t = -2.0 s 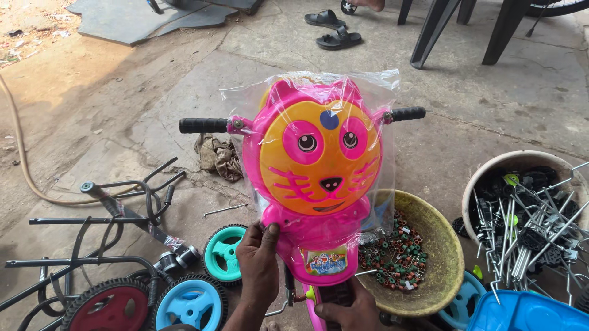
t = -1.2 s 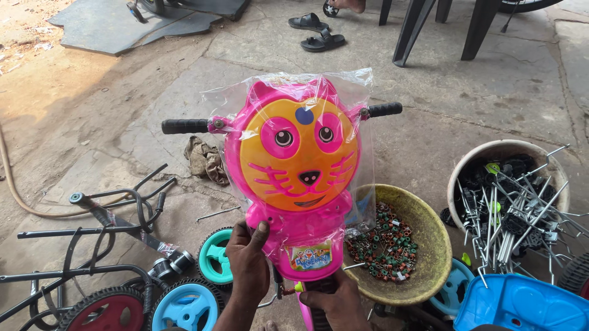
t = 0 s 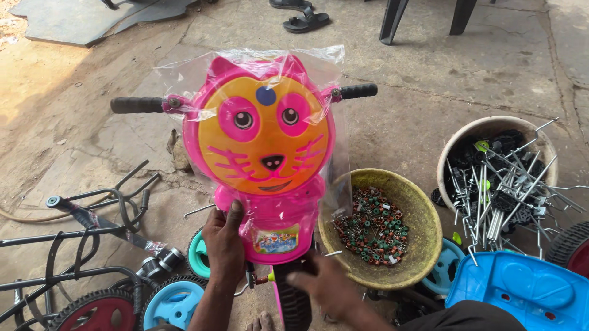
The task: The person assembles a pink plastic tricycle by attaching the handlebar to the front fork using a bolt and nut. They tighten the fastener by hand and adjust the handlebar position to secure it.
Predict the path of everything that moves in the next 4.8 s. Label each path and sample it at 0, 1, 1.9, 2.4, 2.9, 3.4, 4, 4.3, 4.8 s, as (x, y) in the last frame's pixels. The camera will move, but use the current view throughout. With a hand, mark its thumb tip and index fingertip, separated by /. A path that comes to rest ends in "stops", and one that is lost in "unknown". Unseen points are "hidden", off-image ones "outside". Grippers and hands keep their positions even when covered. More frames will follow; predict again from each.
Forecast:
pink plastic tricycle with cat-face handlebar: (263, 175) (250, 168) (263, 167) (290, 175) (385, 179) (317, 179) (284, 147) (287, 168) (252, 171)
left hand: (235, 203)/(240, 195) (221, 194)/(227, 184) (240, 193)/(239, 186) (302, 216)/(292, 215) (409, 252)/(395, 229) (344, 224)/(324, 222) (287, 158)/(276, 157) (265, 171)/(258, 164) (261, 258)/(258, 252)
right hand: (292, 278)/(302, 257) (289, 189)/(288, 190) (299, 182)/(293, 184) (331, 174)/(308, 180) (405, 182)/(387, 178) (371, 192)/(363, 189) (516, 263)/(516, 245) outside/(472, 322) (396, 330)/(396, 326)

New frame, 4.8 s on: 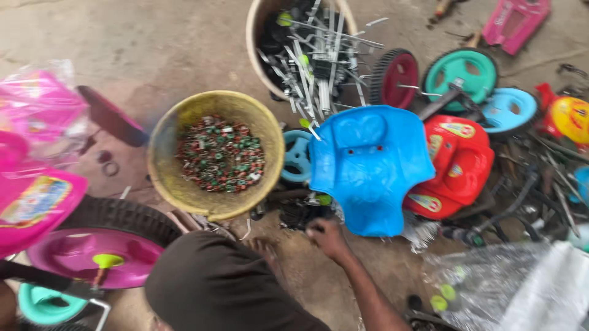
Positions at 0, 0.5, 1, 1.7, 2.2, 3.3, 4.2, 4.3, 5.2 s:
pink plastic tricycle with cat-face handlebar: (46, 184) outside outside (48, 152) (40, 164) (41, 166) (124, 127) (147, 117) (153, 101)
small metal bolt: hidden hidden (255, 176) (128, 162) (103, 192) hidden hidden hidden hidden
left hand: (131, 265)/(131, 258) outside outside/(6, 269) (15, 222)/(38, 190) (81, 208)/(76, 203) (103, 204)/(98, 198) (184, 151)/(178, 140) (212, 136)/(205, 129) (209, 112)/(209, 99)
right hand: (305, 231)/(305, 227) (241, 169)/(246, 166) (249, 165)/(251, 163) (147, 159)/(137, 152) (107, 189)/(104, 180) (94, 193)/(99, 185) (218, 117)/(209, 105) (245, 98)/(238, 90) (233, 77)/(228, 69)

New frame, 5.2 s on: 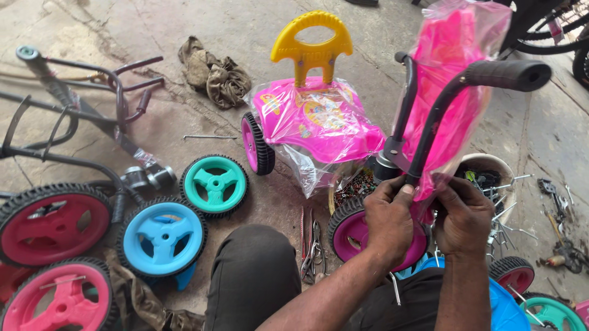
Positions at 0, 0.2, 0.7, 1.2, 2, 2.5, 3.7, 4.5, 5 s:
pink plastic tricycle with cat-face handlebar: (377, 147) (377, 146) (370, 143) (374, 138) (372, 142) (365, 141) (371, 142) (360, 143) (360, 143)
left hand: (411, 187)/(412, 179) (405, 178)/(414, 172) (395, 174)/(407, 170) (425, 186)/(417, 171) (411, 192)/(415, 179) (381, 188)/(395, 177) (388, 171)/(408, 180) (368, 169)/(381, 175) (372, 169)/(390, 171)
right hand: (443, 184)/(442, 177) (442, 179)/(444, 173) (427, 176)/(429, 174) (431, 192)/(444, 172) (428, 191)/(448, 171) (392, 196)/(422, 172) (414, 198)/(431, 181) (396, 194)/(415, 173) (394, 194)/(415, 173)

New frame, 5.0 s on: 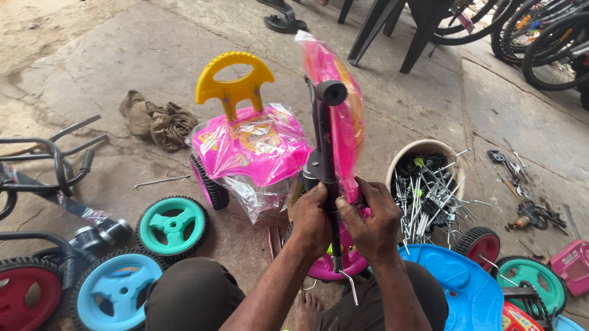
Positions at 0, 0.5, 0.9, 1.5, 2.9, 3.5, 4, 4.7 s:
pink plastic tricycle with cat-face handlebar: (304, 161) (303, 159) (300, 157) (302, 158) (311, 156) (275, 151) (275, 147) (293, 150)
left hand: (322, 182)/(338, 180) (327, 183)/(339, 185) (323, 182)/(337, 185) (330, 179)/(341, 182) (341, 178)/(349, 181) (304, 192)/(303, 187) (287, 190)/(288, 181) (299, 175)/(310, 176)
right hand: (342, 201)/(357, 177) (347, 203)/(359, 182) (341, 201)/(354, 178) (346, 202)/(359, 175) (380, 180)/(370, 172) (315, 188)/(311, 175) (322, 172)/(322, 170) (319, 192)/(325, 186)

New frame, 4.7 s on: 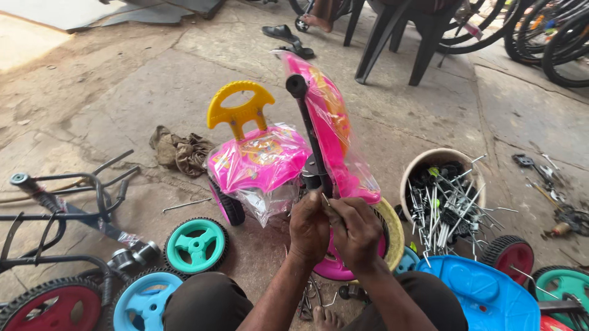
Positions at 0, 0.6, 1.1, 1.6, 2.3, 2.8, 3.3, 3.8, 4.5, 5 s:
pink plastic tricycle with cat-face handlebar: (304, 170) (310, 169) (309, 167) (314, 168) (319, 167) (321, 167) (315, 167) (316, 166) (312, 166) (279, 167)
left hand: (312, 194)/(322, 194) (320, 192)/(336, 189) (326, 183)/(334, 188) (315, 185)/(309, 189) (329, 180)/(334, 174) (334, 175)/(339, 171) (327, 174)/(332, 170) (335, 176)/(338, 169) (341, 181)/(343, 177) (293, 202)/(294, 193)
right hand: (330, 209)/(335, 203) (351, 203)/(357, 193) (337, 220)/(347, 204) (341, 218)/(343, 216) (348, 220)/(351, 212) (347, 222)/(350, 217) (342, 220)/(345, 214) (343, 221)/(346, 211) (345, 222)/(348, 212) (292, 226)/(308, 192)

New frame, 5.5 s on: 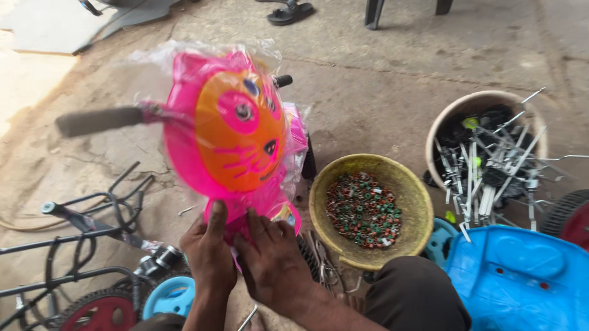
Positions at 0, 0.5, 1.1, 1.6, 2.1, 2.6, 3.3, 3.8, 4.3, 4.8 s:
pink plastic tricycle with cat-face handlebar: (241, 170) (230, 183) (236, 189) (236, 195) (232, 191) (236, 188) (230, 189) (235, 187) (226, 183) (222, 180)
left hand: (219, 205)/(230, 207) (178, 228)/(203, 228) (213, 230)/(223, 212) (189, 236)/(207, 215) (183, 227)/(212, 217) (208, 224)/(220, 225) (208, 225)/(214, 225) (198, 221)/(214, 225) (189, 215)/(205, 221) (172, 204)/(192, 212)
right hand: (242, 260)/(239, 231) (239, 271)/(236, 243) (258, 277)/(251, 246) (255, 275)/(249, 253) (240, 270)/(240, 248) (236, 239)/(252, 225) (233, 239)/(241, 224) (228, 252)/(246, 220) (238, 237)/(237, 219) (273, 194)/(255, 200)

